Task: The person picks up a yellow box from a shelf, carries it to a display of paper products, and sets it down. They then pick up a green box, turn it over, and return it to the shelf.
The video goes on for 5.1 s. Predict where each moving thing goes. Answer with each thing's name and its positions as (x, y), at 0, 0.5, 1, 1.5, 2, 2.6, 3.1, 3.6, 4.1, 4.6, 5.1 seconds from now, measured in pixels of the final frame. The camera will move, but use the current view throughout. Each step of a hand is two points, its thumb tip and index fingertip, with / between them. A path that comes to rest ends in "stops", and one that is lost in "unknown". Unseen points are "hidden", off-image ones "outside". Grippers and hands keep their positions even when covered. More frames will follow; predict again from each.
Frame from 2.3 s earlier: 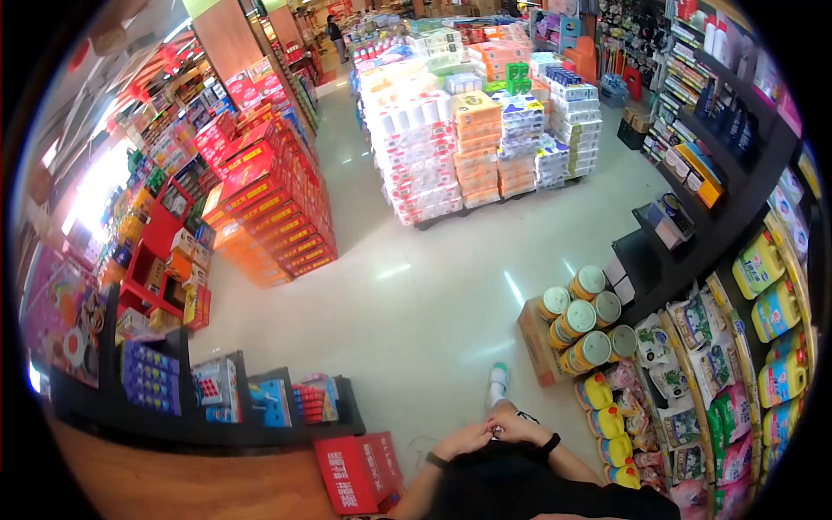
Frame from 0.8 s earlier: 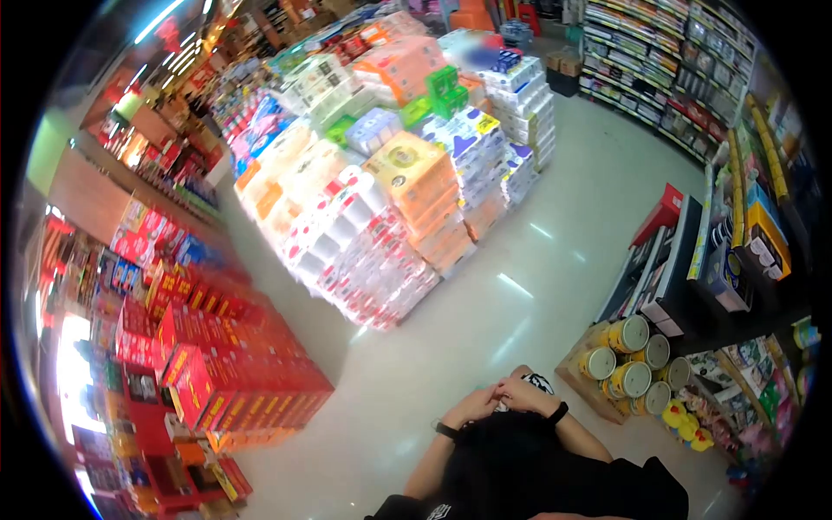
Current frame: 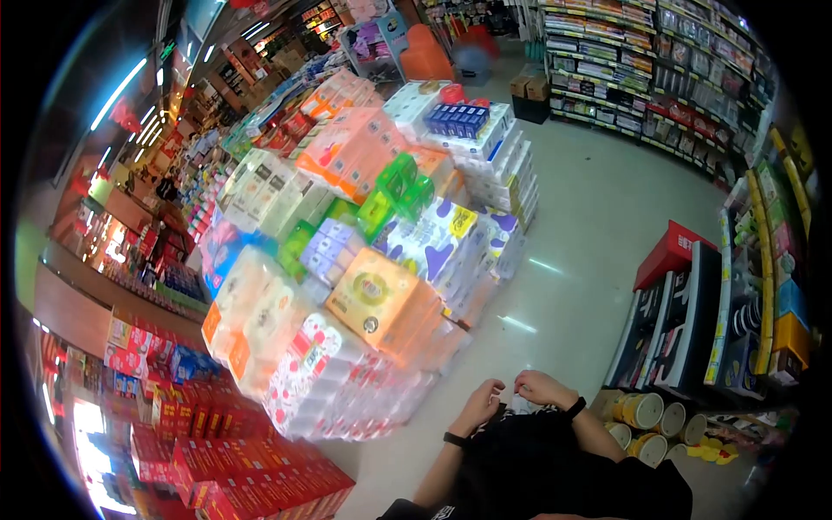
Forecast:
small green box: (393, 182) (393, 182) (393, 182) (393, 182) (399, 210) (426, 256) (436, 358) (468, 465) outside outside outside
left hand: (495, 393)/(501, 383) (465, 308)/(464, 299) (401, 209)/(388, 204) (393, 194)/(373, 193) (401, 216)/(383, 217) (433, 259)/(410, 270) (446, 363)/(426, 379) (481, 456)/(475, 477) outside outside outside
right hand: (519, 387)/(517, 387) (504, 321)/(500, 322) (441, 221)/(433, 209) (408, 199)/(396, 184) (424, 215)/(409, 209) (438, 253)/(427, 246) (450, 352)/(432, 352) (475, 452)/(444, 471) outside outside outside

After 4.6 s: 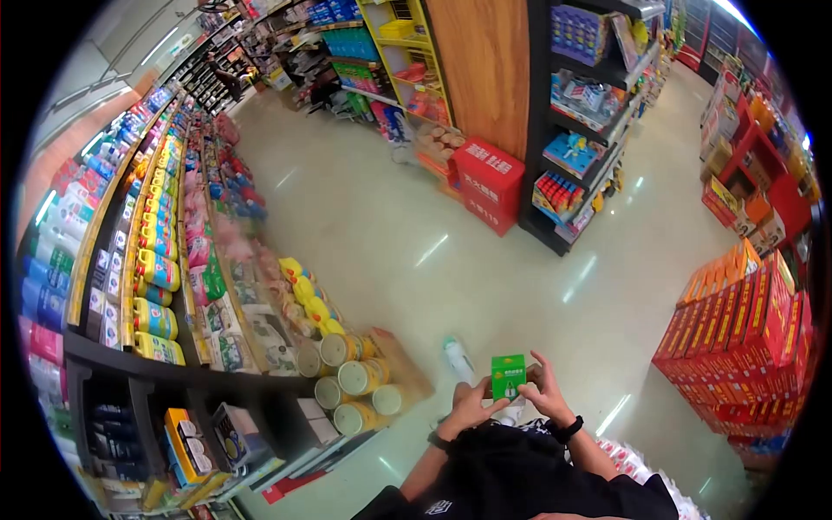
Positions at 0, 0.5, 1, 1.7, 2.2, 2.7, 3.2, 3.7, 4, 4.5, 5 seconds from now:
small green box: (508, 377) (428, 286) (413, 231) (392, 158) (347, 130) (356, 84) outside outside outside stops
left hand: (507, 398)/(497, 375) (429, 285)/(420, 269) (413, 227)/(402, 215) (393, 158)/(382, 150) (342, 128)/(336, 125) (346, 88)/(343, 78) (360, 15)/(355, 2) outside outside (373, 66)/(379, 62) (374, 122)/(381, 126)
right hand: (518, 388)/(532, 349) (436, 290)/(446, 258) (415, 229)/(421, 209) (390, 146)/(392, 134) (344, 117)/(344, 112) (350, 76)/(352, 66) outside outside outside (379, 72)/(380, 69) (369, 125)/(371, 126)

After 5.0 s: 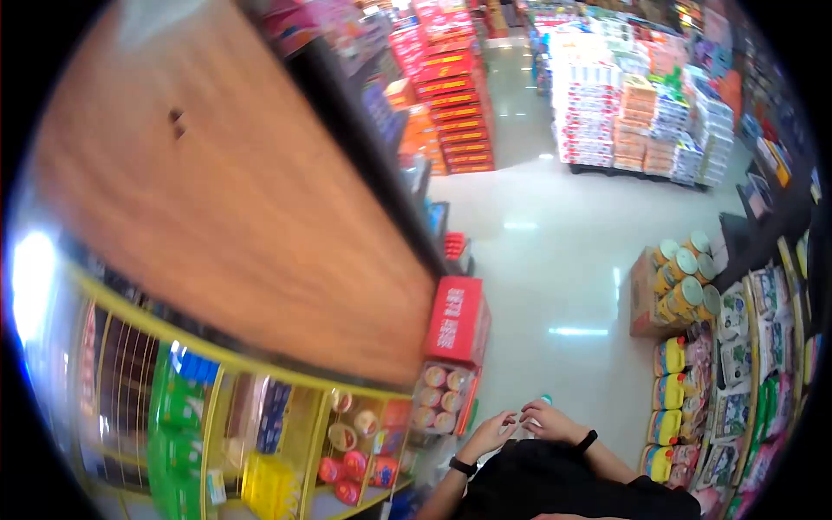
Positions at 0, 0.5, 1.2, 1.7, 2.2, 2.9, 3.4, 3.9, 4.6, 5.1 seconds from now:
left hand: (515, 422)/(514, 408) (580, 362)/(581, 351) (615, 280)/(617, 277) (621, 226)/(621, 226) (626, 179)/(626, 179) (650, 159)/(649, 160) (654, 131)/(657, 135) (654, 118)/(655, 121) (675, 104)/(670, 103) (670, 101)/(667, 103)
right hand: (528, 421)/(524, 419) (589, 359)/(579, 353) (618, 281)/(613, 277) (621, 234)/(616, 228) (629, 181)/(624, 179) (651, 159)/(649, 160) (664, 134)/(663, 137) (668, 125)/(666, 125) (682, 98)/(685, 97) (672, 100)/(673, 99)

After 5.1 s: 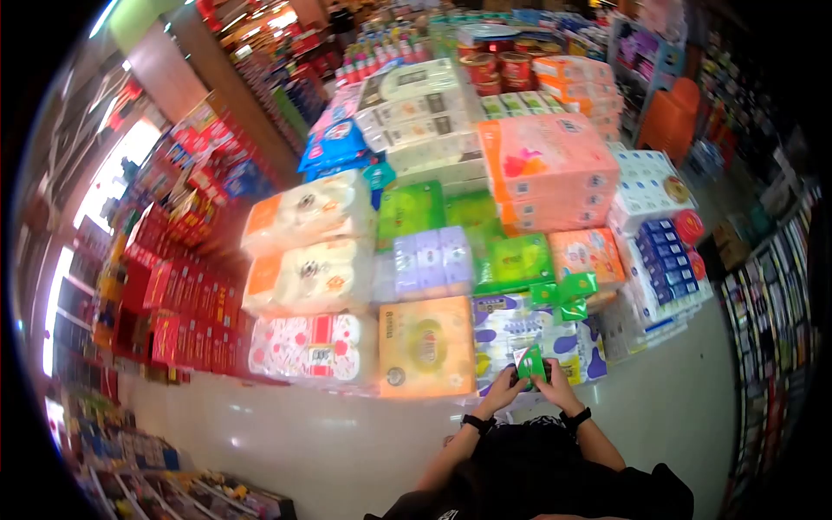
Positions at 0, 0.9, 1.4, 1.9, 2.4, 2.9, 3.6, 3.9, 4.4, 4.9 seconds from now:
small green box: (529, 364) (413, 461) (361, 504) outside outside outside outside outside hidden hidden
left hand: (526, 375)/(521, 366) (421, 471)/(410, 456) (362, 513)/(356, 500) outside outside outside outside outside unknown
right hand: (532, 374)/(542, 357) (415, 472)/(413, 439) (366, 509)/(355, 484) outside/(323, 515) outside outside outside outside unknown

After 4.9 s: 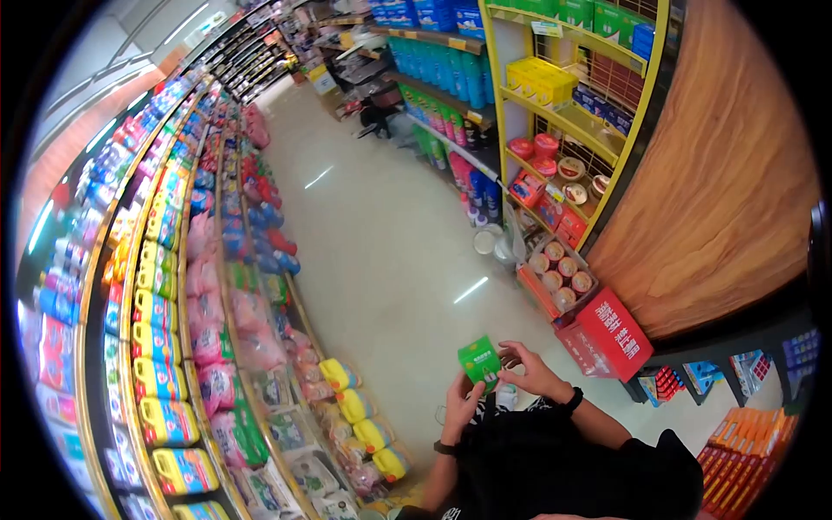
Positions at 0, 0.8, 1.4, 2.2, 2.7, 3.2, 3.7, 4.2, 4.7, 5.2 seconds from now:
small green box: (480, 361) (484, 213) (547, 91) (570, 22) (577, 21) (577, 21) (577, 21) hidden hidden hidden
left hand: (483, 378)/(477, 364) (476, 221)/(479, 211) (532, 92)/(535, 61) (567, 26)/outside (559, 21)/outside (486, 215)/(496, 219) (484, 274)/(492, 283) (484, 372)/(485, 380) (503, 431)/(503, 435) (538, 508)/(538, 511)
right hand: (500, 372)/(501, 342) (489, 220)/(506, 195) (555, 87)/(557, 53) (574, 27)/(579, 6) (571, 27)/outside (477, 208)/(481, 211) (480, 276)/(489, 273) (474, 374)/(485, 375) (498, 435)/(508, 437) (526, 509)/(533, 508)

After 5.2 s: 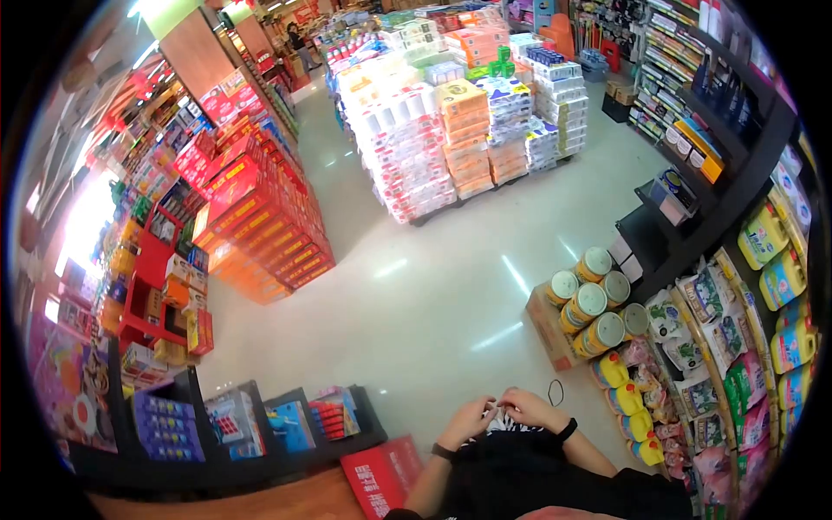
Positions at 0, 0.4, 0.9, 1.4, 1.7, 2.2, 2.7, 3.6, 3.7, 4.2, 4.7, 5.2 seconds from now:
left hand: (496, 406)/(494, 396) (487, 351)/(487, 340) (494, 248)/(492, 242) (510, 198)/(511, 197) (516, 162)/(516, 161) (518, 134)/(518, 134) (526, 104)/(524, 104) (507, 67)/(494, 62) (507, 67)/(491, 62) (511, 66)/(495, 62) (514, 61)/(502, 56) (523, 70)/(510, 70)
right hand: (508, 406)/(500, 403) (489, 360)/(480, 354) (497, 246)/(485, 241) (512, 201)/(509, 199) (521, 163)/(522, 163) (528, 141)/(529, 141) (540, 109)/(540, 108) (518, 66)/(521, 59) (515, 65)/(518, 58) (508, 62)/(506, 53) (515, 56)/(509, 49) (526, 67)/(512, 65)

